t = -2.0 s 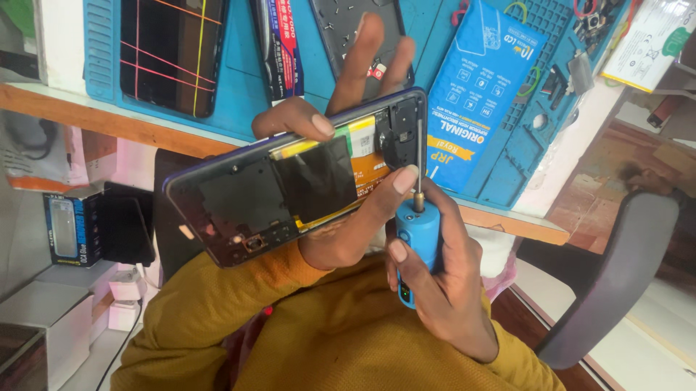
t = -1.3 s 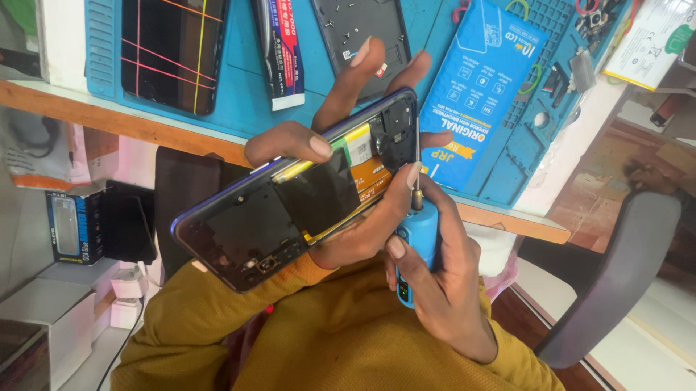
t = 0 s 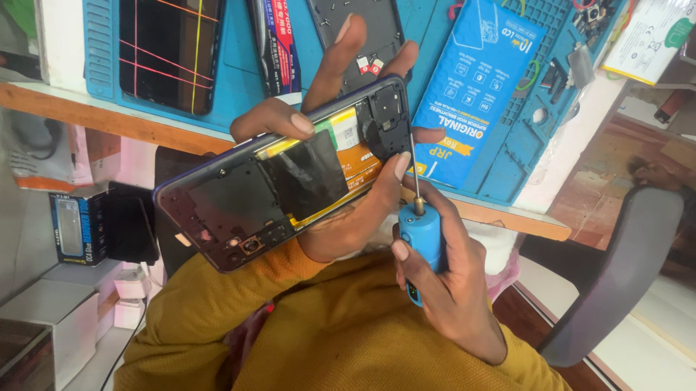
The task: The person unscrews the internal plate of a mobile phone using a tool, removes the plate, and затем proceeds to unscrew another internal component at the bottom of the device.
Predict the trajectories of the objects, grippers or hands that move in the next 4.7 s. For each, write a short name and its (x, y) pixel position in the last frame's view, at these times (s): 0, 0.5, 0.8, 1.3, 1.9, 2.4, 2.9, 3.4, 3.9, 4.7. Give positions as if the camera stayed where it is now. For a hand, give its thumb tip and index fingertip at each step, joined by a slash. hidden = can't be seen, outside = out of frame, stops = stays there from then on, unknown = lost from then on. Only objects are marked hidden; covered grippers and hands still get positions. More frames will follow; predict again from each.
smartphone with its back cover off: (286, 175) (277, 172) (285, 179) (285, 178) (284, 179) (287, 171) (285, 163) (270, 150) (278, 147) (285, 153)
blue electric rotary tool with metal rod: (420, 242) (439, 240) (429, 238) (424, 245) (423, 246) (420, 247) (417, 249) (437, 248) (423, 258) (414, 259)
left hand: (402, 150)/(325, 114) (403, 157)/(320, 125) (410, 167)/(328, 133) (408, 160)/(322, 123) (402, 157)/(321, 127) (403, 155)/(327, 116) (395, 146)/(329, 125) (393, 138)/(325, 87) (394, 134)/(329, 75) (400, 146)/(340, 110)
right hand: (401, 244)/(416, 182) (416, 243)/(433, 177) (409, 242)/(422, 178) (404, 247)/(411, 187) (403, 248)/(408, 190) (400, 250)/(409, 193) (398, 251)/(407, 193) (416, 250)/(426, 193) (401, 263)/(402, 210) (398, 262)/(399, 209)

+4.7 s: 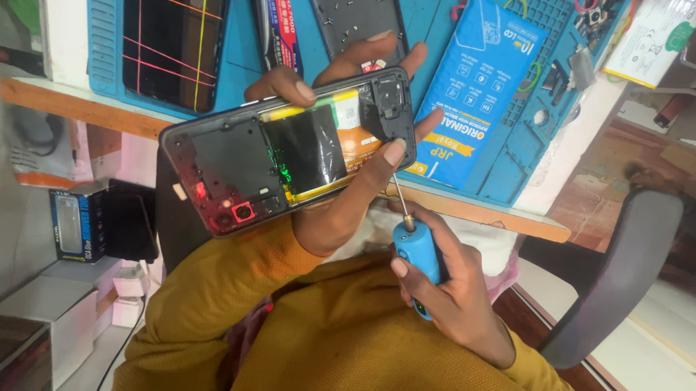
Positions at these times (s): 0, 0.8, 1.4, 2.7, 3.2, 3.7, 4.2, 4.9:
smartphone with its back cover off: (289, 151) (281, 165) (282, 173) (286, 180) (289, 181) (288, 177) (296, 159) (301, 134)
blue electric rotary tool with metal rod: (415, 258) (423, 258) (424, 256) (432, 244) (425, 242) (425, 249) (460, 222) (462, 250)
left hand: (403, 145)/(344, 108) (400, 152)/(337, 117) (402, 156)/(358, 95) (414, 153)/(356, 106) (412, 166)/(329, 125) (410, 160)/(331, 127) (407, 158)/(365, 95) (402, 162)/(363, 92)
right hand: (399, 261)/(401, 209) (405, 262)/(409, 204) (405, 258)/(410, 203) (414, 248)/(423, 187) (405, 241)/(415, 183) (407, 252)/(417, 196) (433, 221)/(448, 158) (438, 253)/(442, 196)

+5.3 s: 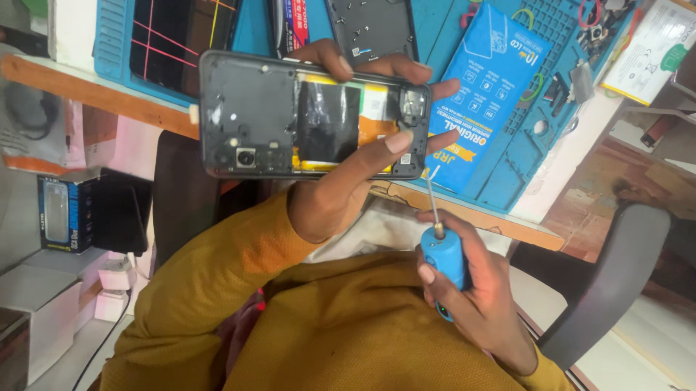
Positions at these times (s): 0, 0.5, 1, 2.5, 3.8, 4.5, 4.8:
smartphone with its back cover off: (314, 117) (391, 110) (467, 122) (473, 138) (507, 125) (518, 127) (522, 129)
blue electric rotary tool with metal rod: (443, 262) (574, 222) (567, 207) (576, 196) (590, 226) stops
left hand: (405, 139)/(364, 75) (495, 187)/(478, 113) (562, 189)/(473, 73) (557, 208)/(559, 89) (594, 193)/(555, 52) (603, 178)/(556, 52) (603, 173)/(570, 62)
right hand: (421, 271)/(424, 220) (502, 244)/(576, 176) (518, 216)/(574, 136) (550, 195)/(575, 127) (520, 230)/(616, 194) (529, 227)/(606, 184) (536, 226)/(602, 183)

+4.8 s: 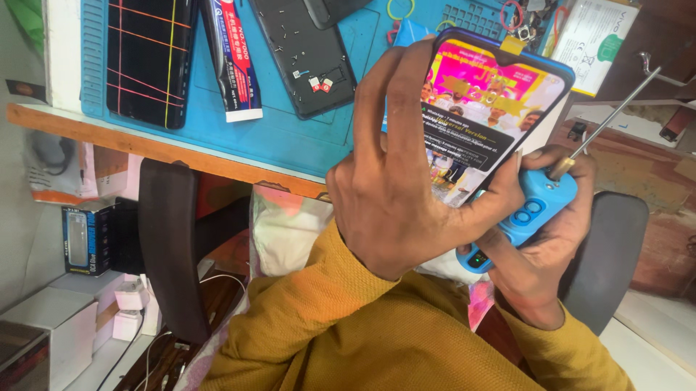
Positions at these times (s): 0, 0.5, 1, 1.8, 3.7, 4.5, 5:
smartphone with its back cover off: (478, 130) (463, 123) (411, 95) (416, 112) stops
blue electric rotary tool with metal rod: (525, 214) (536, 209) (564, 189) (488, 215) hidden hidden hidden
left hand: (505, 161)/(424, 62) (494, 168)/(420, 50) (437, 62)/(452, 67) (506, 117)/(526, 90) (597, 212)/(600, 194) (576, 194)/(610, 178) (489, 210)/(531, 182)
right hand: (476, 221)/(537, 174) (500, 216)/(548, 151) (651, 149)/(570, 142) (521, 185)/(479, 171) unknown

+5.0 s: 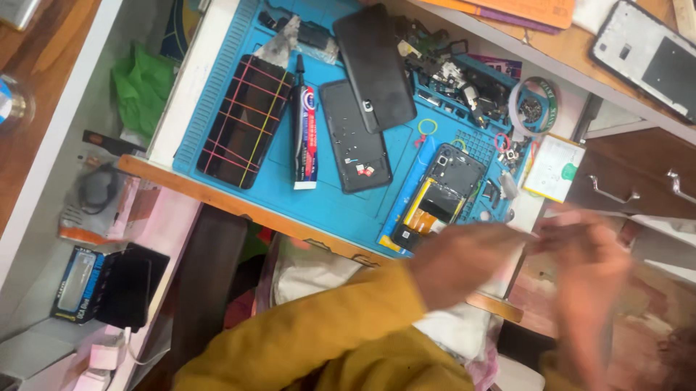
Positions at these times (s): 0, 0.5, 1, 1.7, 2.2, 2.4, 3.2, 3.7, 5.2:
smartphone with its back cover off: (437, 201) (439, 188) (437, 195) (476, 215) (455, 221) (449, 218) (434, 213) stops
left hand: (495, 262)/(524, 242) (469, 221)/(445, 171) (434, 201)/(410, 155) (450, 212)/(448, 174) (475, 210)/(472, 174) (453, 193)/(462, 171) (413, 181)/(445, 172) (427, 188)/(450, 170) (428, 217)/(438, 169)
right hand: (556, 213)/(551, 209) (474, 226)/(472, 197) (457, 225)/(473, 199) (493, 234)/(501, 200) (512, 216)/(483, 202) (503, 211)/(469, 195) (465, 220)/(451, 188) (446, 250)/(451, 183) (447, 261)/(456, 178)

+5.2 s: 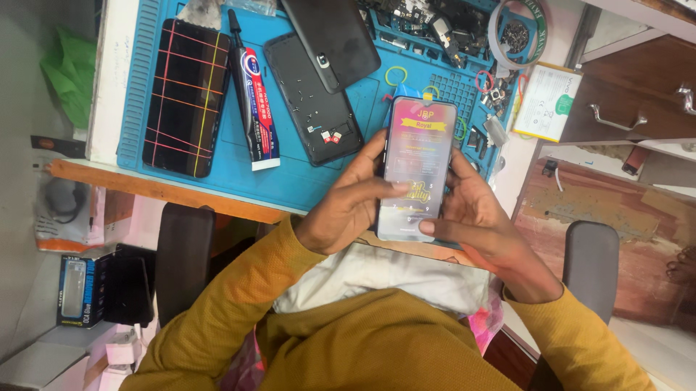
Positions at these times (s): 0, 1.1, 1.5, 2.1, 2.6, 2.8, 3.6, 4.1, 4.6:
left hand: (396, 185)/(408, 127) (399, 195)/(413, 129) (393, 201)/(407, 127) (391, 204)/(406, 127) (395, 213)/(414, 133) (396, 206)/(412, 133) (402, 208)/(409, 131) stops
right hand: (422, 231)/(428, 135) (440, 219)/(435, 142) (429, 230)/(433, 136) (429, 230)/(434, 134) (459, 170)/(436, 145) (454, 176)/(431, 146) (449, 192)/(434, 143) (447, 193)/(432, 143) (452, 184)/(434, 144)

